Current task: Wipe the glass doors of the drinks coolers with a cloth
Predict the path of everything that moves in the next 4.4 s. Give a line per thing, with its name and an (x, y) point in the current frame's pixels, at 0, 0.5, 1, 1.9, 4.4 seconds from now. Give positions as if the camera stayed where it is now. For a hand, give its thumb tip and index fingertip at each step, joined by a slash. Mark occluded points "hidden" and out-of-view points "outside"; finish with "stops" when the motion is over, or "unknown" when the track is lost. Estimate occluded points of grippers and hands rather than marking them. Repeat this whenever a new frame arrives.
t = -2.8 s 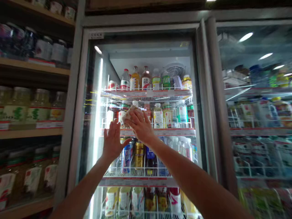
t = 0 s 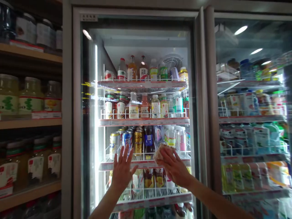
crumpled white cloth: (162, 154) (159, 137) (147, 126) (117, 157) hidden
framed glass cooler door: (141, 131) (141, 131) (141, 131) (114, 168) hidden
left hand: (136, 163)/(133, 149) (133, 165)/(133, 151) (120, 163)/(118, 150) (80, 174)/(93, 155) unknown
right hand: (167, 159)/(158, 153) (162, 150)/(154, 144) (148, 142)/(142, 133) (122, 166)/(111, 163) unknown

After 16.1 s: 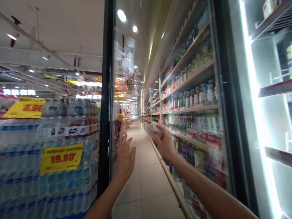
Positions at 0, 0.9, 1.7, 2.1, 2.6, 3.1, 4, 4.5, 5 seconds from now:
crumpled white cloth: (153, 130) (182, 125) (162, 144) (125, 134) (140, 151) (151, 159) (162, 156) (202, 152) (199, 153)
left hand: (133, 147)/(133, 138) (146, 152)/(147, 141) (177, 149)/(173, 136) (135, 136)/(135, 128) (140, 159)/(142, 148) (149, 163)/(149, 148) (145, 164)/(146, 152) (146, 168)/(148, 157) (146, 172)/(148, 161)
right hand: (158, 136)/(155, 128) (190, 134)/(187, 123) unknown

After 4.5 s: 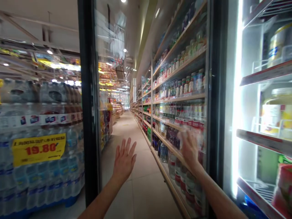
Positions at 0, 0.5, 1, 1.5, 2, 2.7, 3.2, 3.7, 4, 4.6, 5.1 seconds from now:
crumpled white cloth: (186, 136) (183, 136) (143, 157) (136, 139) (115, 142) (134, 123) (169, 116) (194, 113) (180, 112) (180, 129) (165, 137)
left hand: (134, 153)/(136, 142) (134, 156)/(136, 146) (127, 163)/(130, 151) (113, 167)/(112, 153) (103, 165)/(101, 151) (117, 139)/(115, 126) (128, 135)/(121, 123) (128, 136)/(121, 123) (127, 138)/(121, 125) (127, 138)/(122, 127) (134, 148)/(127, 137)
right hand: (183, 144)/(180, 136) (172, 148)/(172, 138) (150, 154)/(140, 151) (138, 152)/(128, 149) (115, 153)/(107, 148) (138, 129)/(129, 124) (167, 124)/(163, 115) (182, 121)/(183, 111) (170, 124)/(168, 114) (173, 136)/(169, 128) (166, 146)/(162, 137)

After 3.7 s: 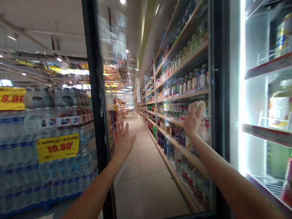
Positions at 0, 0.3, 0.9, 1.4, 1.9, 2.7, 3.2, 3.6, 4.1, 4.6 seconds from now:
crumpled white cloth: (196, 110) (182, 110) (183, 126) (169, 135) (185, 147) (194, 146) (168, 147) (152, 156) (154, 135) (143, 143)
left hand: (133, 135)/(127, 124) (133, 137)/(127, 125) (133, 137)/(128, 127) (140, 146)/(133, 136) (143, 152)/(135, 141) (143, 161)/(138, 150) (142, 162)/(138, 151) (139, 164)/(138, 152) (132, 161)/(128, 149) (131, 162)/(128, 149)
right hand: (185, 118)/(185, 108) (173, 122)/(171, 112) (177, 134)/(172, 126) (170, 143)/(165, 134) (180, 153)/(179, 144) (184, 154)/(186, 145) (170, 156)/(167, 146) (157, 159)/(148, 151) (151, 152)/(145, 144) (151, 145)/(143, 140)

